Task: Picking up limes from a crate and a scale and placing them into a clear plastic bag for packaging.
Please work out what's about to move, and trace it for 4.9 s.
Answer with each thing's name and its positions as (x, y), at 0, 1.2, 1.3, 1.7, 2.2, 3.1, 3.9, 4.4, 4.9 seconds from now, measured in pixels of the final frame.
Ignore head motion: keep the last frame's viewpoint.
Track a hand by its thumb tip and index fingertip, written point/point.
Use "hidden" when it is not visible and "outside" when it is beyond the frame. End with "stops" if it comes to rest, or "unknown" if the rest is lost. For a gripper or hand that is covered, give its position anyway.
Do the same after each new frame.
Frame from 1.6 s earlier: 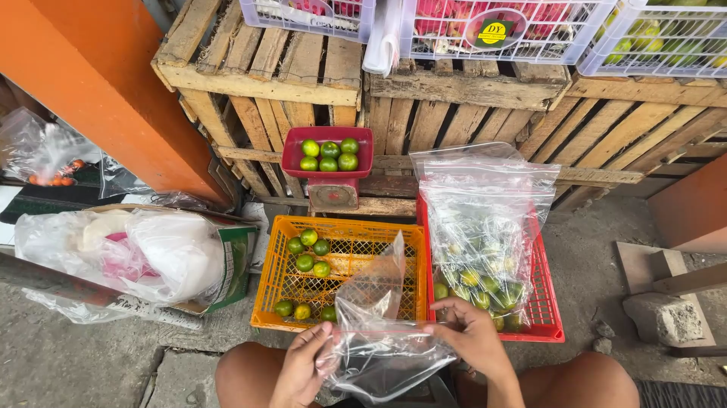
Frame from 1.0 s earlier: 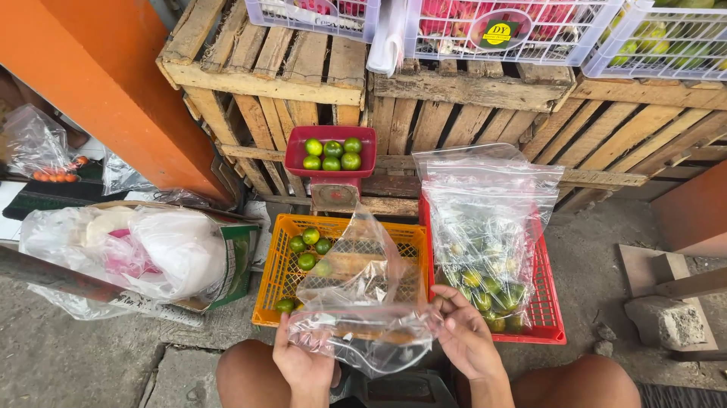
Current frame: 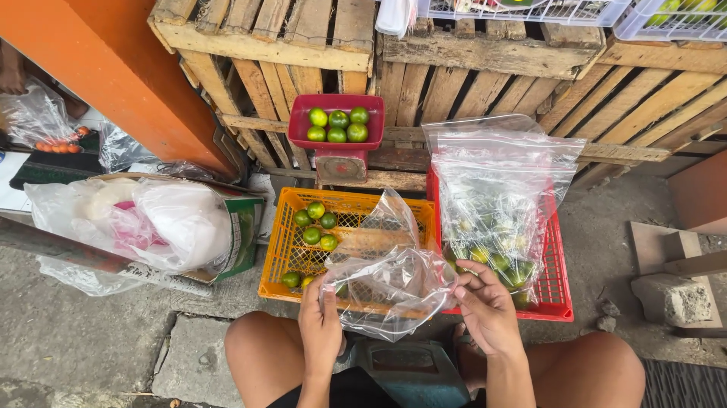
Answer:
clear zip plastic bag: (384, 275) (370, 266) (373, 266) (384, 262) (399, 291) (384, 257) (387, 292) (386, 291) (384, 297)
left hand: (327, 290)/(328, 274) (308, 286)/(305, 284) (311, 285)/(309, 282) (325, 296)/(317, 283) (354, 313)/(347, 313) (320, 297)/(314, 287) (319, 298)/(316, 299) (319, 298)/(313, 292) (334, 303)/(328, 315)
right hand: (458, 291)/(459, 262) (448, 293)/(436, 268) (460, 286)/(456, 259) (471, 284)/(472, 266) (471, 282)/(471, 279) (472, 280)/(467, 271) (460, 288)/(475, 297) (454, 292)/(463, 271) (450, 285)/(450, 270)

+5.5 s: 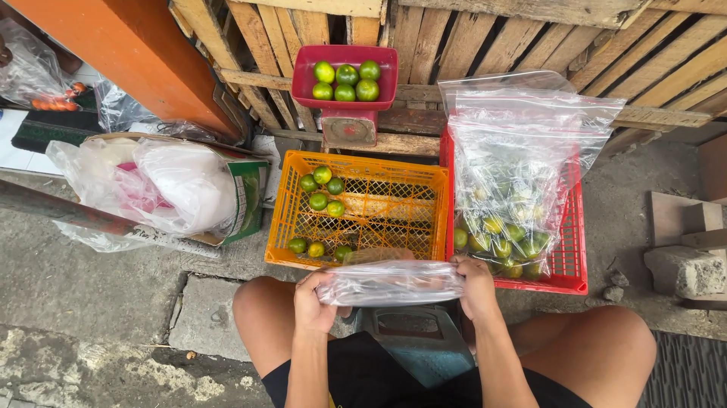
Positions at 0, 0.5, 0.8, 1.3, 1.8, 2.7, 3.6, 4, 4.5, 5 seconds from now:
clear zip plastic bag: (390, 280) (396, 271) (393, 254) (393, 258) (397, 273) (412, 263) (404, 235) stops
green lime: (367, 91) (367, 91) (367, 91) (367, 91) (367, 91) (367, 91) (367, 91) (367, 91) (368, 85) (374, 74)
left hand: (332, 274)/(328, 277) (344, 282)/(331, 278) (323, 282)/(319, 272) (368, 302)/(367, 294) (365, 308)/(365, 305) (384, 295)/(382, 323) (423, 259)/(402, 230) (404, 249)/(398, 230) (381, 240)/(376, 226) (380, 238)/(376, 225)
right hand: (457, 272)/(452, 271) (445, 274)/(452, 256) (450, 265)/(463, 241) (382, 289)/(381, 272) (383, 277)/(384, 281) (405, 279)/(412, 240) (397, 229)/(393, 227) (391, 196)/(388, 193) (369, 94)/(382, 72) (369, 91)/(379, 63)

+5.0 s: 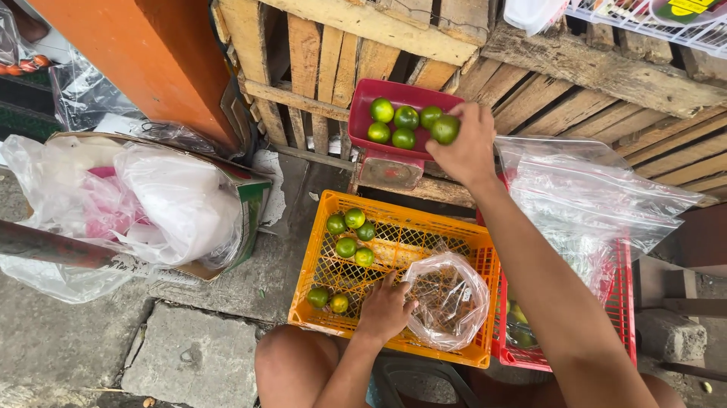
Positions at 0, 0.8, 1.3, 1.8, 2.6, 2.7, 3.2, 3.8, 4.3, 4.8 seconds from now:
green lime: (445, 129) (444, 278) (430, 292) stops
green lime: (403, 138) (403, 138) (403, 138) (403, 138) (401, 136) (410, 129) (444, 286) (437, 274) stops
green lime: (431, 117) (431, 117) (431, 117) (431, 117) (431, 117) (431, 117) (431, 117) (431, 117) (429, 117) (461, 183)
left hand: (416, 302)/(408, 284) (412, 307)/(406, 296) (416, 311)/(410, 299) (419, 315)/(420, 307) (426, 309)/(417, 299) (426, 309)/(416, 303) (422, 313)/(414, 296) stops
right hand: (434, 145)/(451, 117) (440, 301)/(442, 281) (426, 335)/(425, 329) (431, 314)/(427, 307) (392, 140)/(414, 135) (402, 138)/(419, 124) (438, 300)/(444, 277) (436, 225)/(434, 224) (431, 134)/(424, 105) (457, 191)/(456, 173)

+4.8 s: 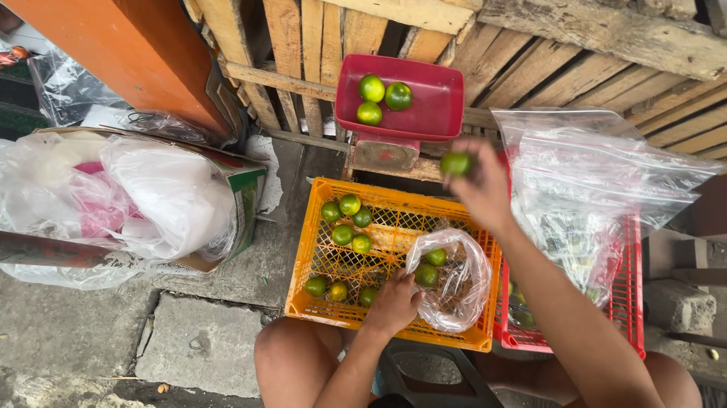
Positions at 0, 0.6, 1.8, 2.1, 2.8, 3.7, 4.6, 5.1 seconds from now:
green lime: (457, 164) (441, 296) (448, 299) stops
dark green lime: (398, 96) (398, 96) (420, 102) (442, 260) (452, 279) stops
light green lime: (369, 113) (369, 113) (369, 113) (369, 113) (369, 113) (369, 108) (427, 211) (454, 259)
right hand: (453, 173)/(451, 154) (451, 302)/(442, 285) (413, 118)/(418, 87) (444, 278)/(432, 249) (432, 233)/(432, 227) (356, 111)/(392, 92) (456, 264)/(449, 250) (418, 158)/(415, 154)

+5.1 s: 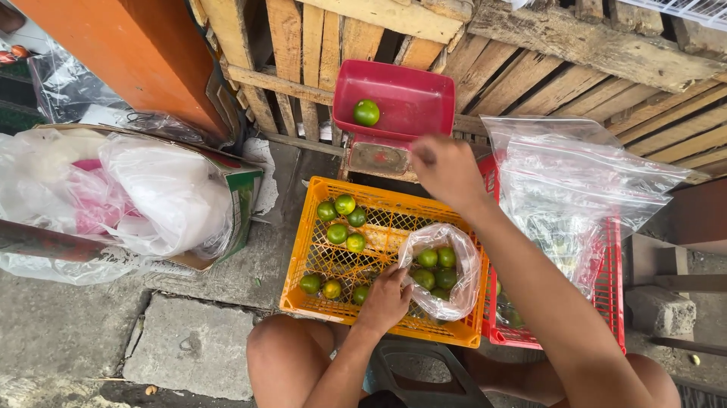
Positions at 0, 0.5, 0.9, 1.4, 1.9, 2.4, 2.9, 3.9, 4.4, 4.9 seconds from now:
clear zip plastic bag: (440, 271) (437, 272) (437, 271) (438, 270) (437, 272) (439, 277) (433, 272) (420, 285) (427, 299) (433, 315)
yellow-green lime: (366, 112) (359, 109) (400, 133) (439, 256) (440, 246) (440, 246) (440, 246) hidden hidden hidden
left hand: (410, 283)/(404, 268) (412, 283)/(405, 265) (410, 281)/(404, 266) (411, 284)/(406, 263) (404, 289)/(407, 264) (407, 303)/(405, 276) (419, 289)/(406, 281) (368, 277)/(366, 264) (373, 300)/(369, 295) (390, 317)/(385, 304)
right hand: (411, 159)/(408, 154) (345, 117)/(364, 97) (403, 124)/(406, 110) (452, 251)/(448, 253) (446, 272)/(437, 257) (460, 336)/(451, 324) (469, 330)/(458, 323) (468, 274)/(463, 266) (488, 300)/(488, 296) (486, 311)/(480, 289)

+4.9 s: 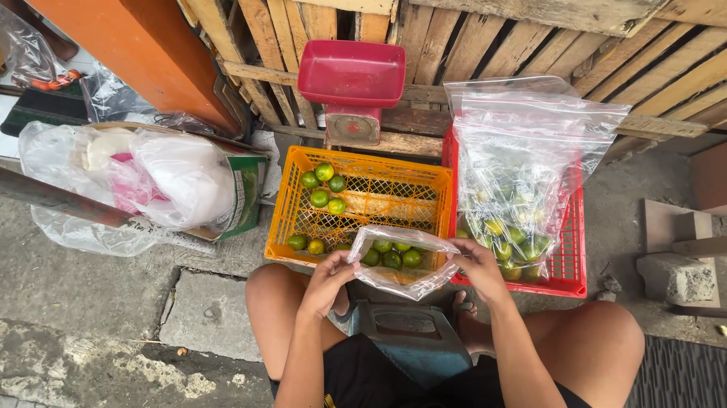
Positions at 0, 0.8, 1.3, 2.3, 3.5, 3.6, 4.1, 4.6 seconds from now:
left hand: (360, 262)/(358, 253) (344, 258)/(338, 257) (349, 268)/(349, 245) (331, 274)/(336, 264) (335, 274)/(318, 278) (333, 269)/(322, 276) (317, 254)/(317, 253) (330, 261)/(324, 251)
right hand: (447, 255)/(444, 237) (459, 249)/(459, 240) (459, 258)/(454, 245) (463, 270)/(459, 253) (476, 267)/(471, 251) (477, 260)/(474, 251) (467, 252)/(466, 247) (474, 256)/(473, 244)

